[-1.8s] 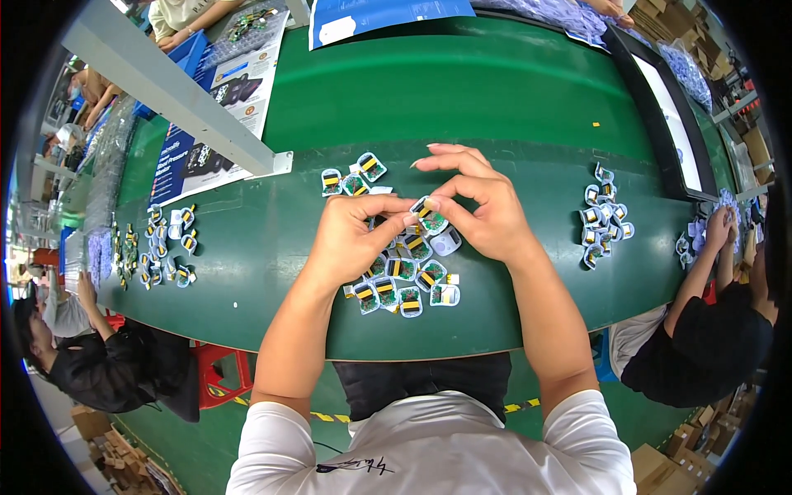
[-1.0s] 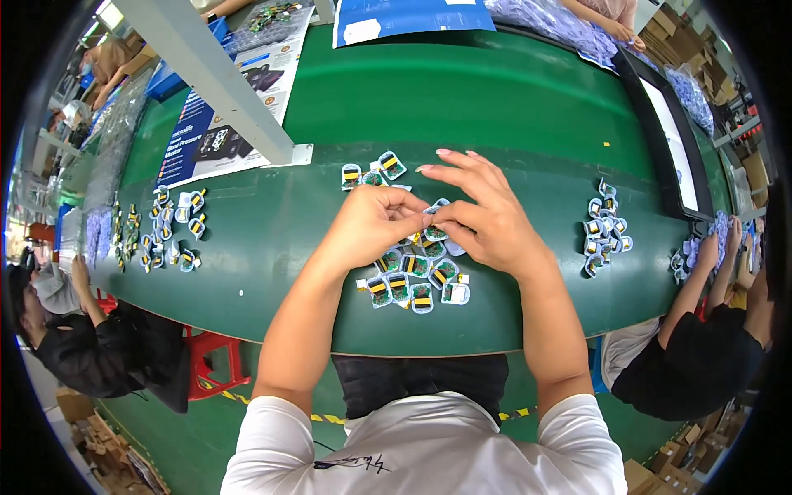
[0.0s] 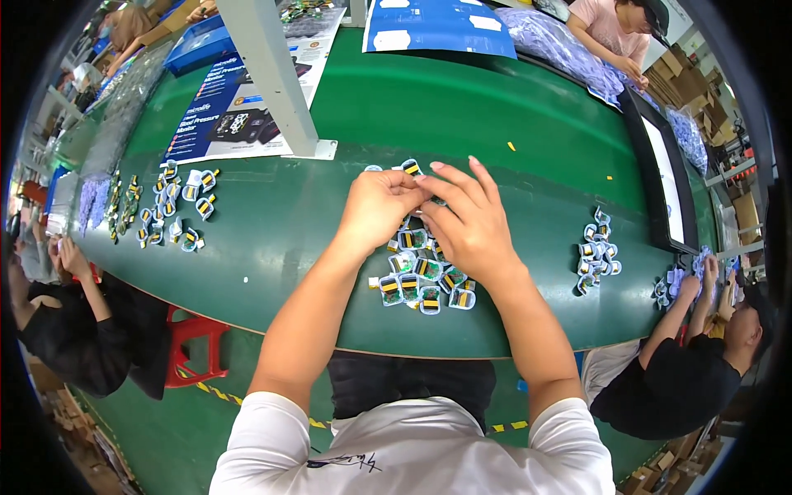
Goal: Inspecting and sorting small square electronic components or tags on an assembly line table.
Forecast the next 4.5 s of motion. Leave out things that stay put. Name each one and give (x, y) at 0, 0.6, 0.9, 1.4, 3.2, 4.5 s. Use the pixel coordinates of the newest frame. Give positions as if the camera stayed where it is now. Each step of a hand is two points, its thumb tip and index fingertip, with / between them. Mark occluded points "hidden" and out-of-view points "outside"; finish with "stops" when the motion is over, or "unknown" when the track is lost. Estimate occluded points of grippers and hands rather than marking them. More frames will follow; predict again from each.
small white square electronic module: (444, 200) (445, 201) (446, 202) (447, 207) hidden (580, 234)
small white square electronic module: (372, 170) (372, 170) (372, 170) (372, 170) (410, 176) (457, 208)
left hand: (425, 192)/(426, 191) (435, 200)/(445, 189) (434, 203)/(445, 189) (437, 209)/(443, 194) (402, 170)/(404, 163) (433, 202)/(447, 189)
right hand: (427, 220)/(429, 209) (456, 202)/(457, 196) (452, 205)/(455, 202) (455, 204)/(459, 203) (511, 195)/(514, 176) (449, 225)/(459, 187)

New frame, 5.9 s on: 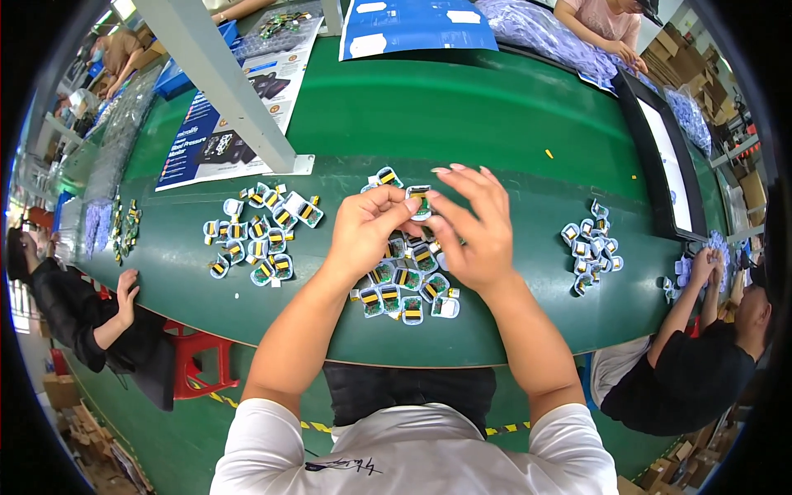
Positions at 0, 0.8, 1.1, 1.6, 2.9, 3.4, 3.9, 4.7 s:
small white square electronic module: (420, 203) (443, 226) (435, 222) (425, 222) (422, 208) (427, 215) (423, 206) (421, 197)
left hand: (412, 203)/(417, 207) (423, 223)/(434, 215) (422, 220)/(427, 210) (416, 220)/(421, 209) (413, 204)/(418, 191) (417, 216)/(426, 200) (415, 211)/(422, 193) (408, 205)/(418, 181)
right hand: (435, 217)/(433, 197) (449, 216)/(446, 215) (441, 219)/(441, 217) (438, 215)/(441, 207) (436, 216)/(426, 204) (435, 218)/(439, 212) (445, 208)/(447, 198) (428, 218)/(431, 199)

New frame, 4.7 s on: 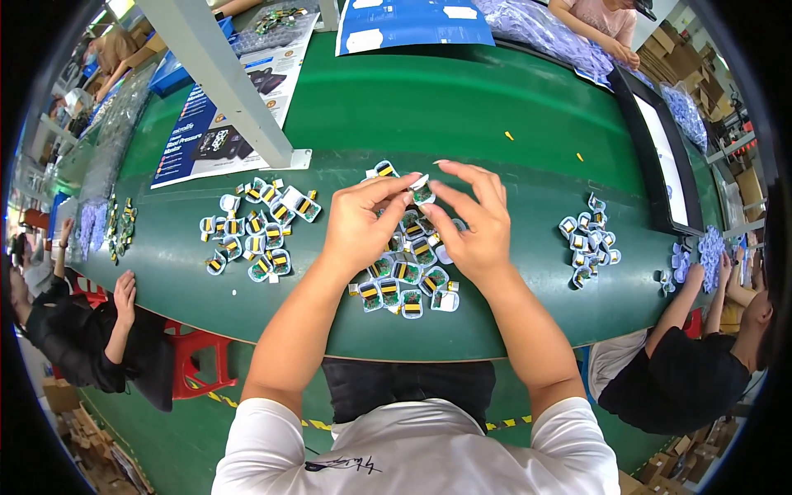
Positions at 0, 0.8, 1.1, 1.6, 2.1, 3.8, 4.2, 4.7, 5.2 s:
small white square electronic module: (421, 191) (419, 181) (424, 183) (538, 215) hidden (555, 221) stops
small white square electronic module: (369, 187) (369, 187) (369, 187) (369, 187) (376, 176) (421, 207) (418, 196) (413, 197) (432, 211)
left hand: (407, 199)/(417, 175) (403, 192)/(410, 171) (406, 191)/(411, 172) (356, 166)/(355, 160) (367, 177)/(361, 173) (409, 203)/(423, 184) (417, 200)/(421, 194) (408, 194)/(413, 201) (423, 207)/(430, 197)
right hand: (427, 212)/(430, 192) (424, 209)/(423, 189) (451, 191)/(445, 164) (542, 211)/(550, 206) (512, 198)/(513, 180) (425, 227)/(431, 188) (437, 215)/(438, 189) (422, 217)/(416, 190) (446, 203)/(446, 200)

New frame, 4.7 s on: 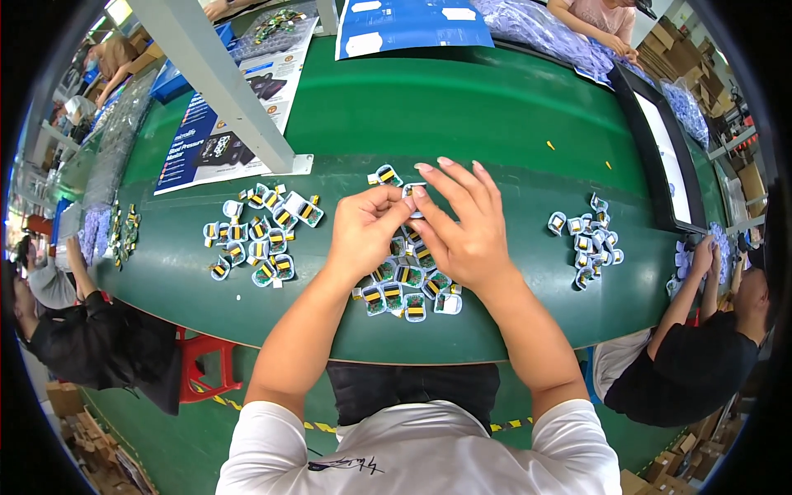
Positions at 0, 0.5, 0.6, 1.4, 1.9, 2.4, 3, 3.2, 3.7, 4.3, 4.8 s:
small white square electronic module: (416, 200) (435, 214) (438, 215) (433, 220) (427, 226) (431, 217) (421, 194) (415, 196) (425, 208) stops
left hand: (411, 198)/(416, 204) (426, 210)/(432, 200) (421, 210)/(431, 198) (423, 219)/(428, 208) (421, 221)/(428, 209) (425, 215)/(431, 204) (409, 196)/(417, 183) (409, 197)/(414, 183) (419, 208)/(429, 189) stops
right hand: (425, 220)/(419, 194) (449, 206)/(448, 203) (450, 206)/(450, 203) (444, 212)/(441, 211) (434, 228)/(433, 219) (500, 153)/(498, 138) (452, 215)/(439, 191) (446, 218)/(434, 203) (433, 224)/(423, 208) (442, 214)/(440, 208) (441, 214)/(441, 209)

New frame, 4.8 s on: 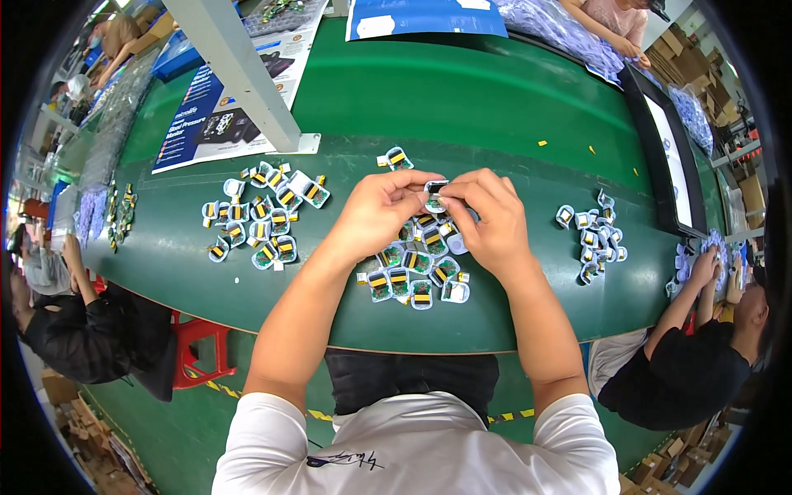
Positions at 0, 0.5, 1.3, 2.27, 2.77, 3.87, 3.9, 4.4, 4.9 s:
small white square electronic module: (436, 196) (435, 196) (433, 186) (436, 178) (421, 165) (556, 218) stops
small white square electronic module: (398, 158) (398, 158) (398, 158) (398, 158) (398, 158) (398, 158) (398, 158) (419, 173) (439, 191)
left hand: (426, 196)/(438, 179) (425, 197)/(436, 182) (426, 190)/(431, 174) (426, 192)/(438, 170) (411, 173)/(412, 151) (390, 163)/(380, 143) (392, 162)/(381, 142) (416, 174)/(413, 164) (432, 200)/(439, 189)
right hand: (449, 200)/(449, 195) (449, 200)/(449, 195) (458, 192)/(458, 180) (441, 202)/(440, 189) (429, 208)/(427, 171) (563, 220)/(568, 206) (564, 217)/(569, 201) (463, 180)/(465, 158) (457, 197)/(454, 182)

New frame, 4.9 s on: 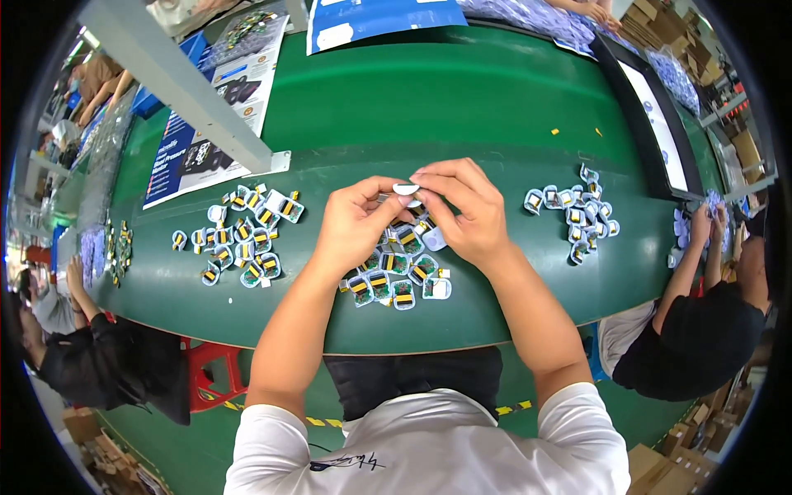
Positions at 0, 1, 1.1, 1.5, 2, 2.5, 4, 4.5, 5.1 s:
left hand: (402, 201)/(409, 188) (389, 195)/(401, 177) (389, 195)/(402, 178) (391, 198)/(403, 178) (393, 195)/(405, 178) (398, 193)/(401, 188) (396, 207)/(402, 208) (388, 201)/(389, 207) (389, 200)/(387, 206)
right hand: (425, 194)/(419, 179) (413, 219)/(416, 185) (413, 219)/(416, 186) (412, 221)/(415, 189) (411, 221)/(416, 189) (415, 215)/(410, 186) (418, 223)/(405, 196) (433, 201)/(434, 182) (457, 169)/(455, 153)

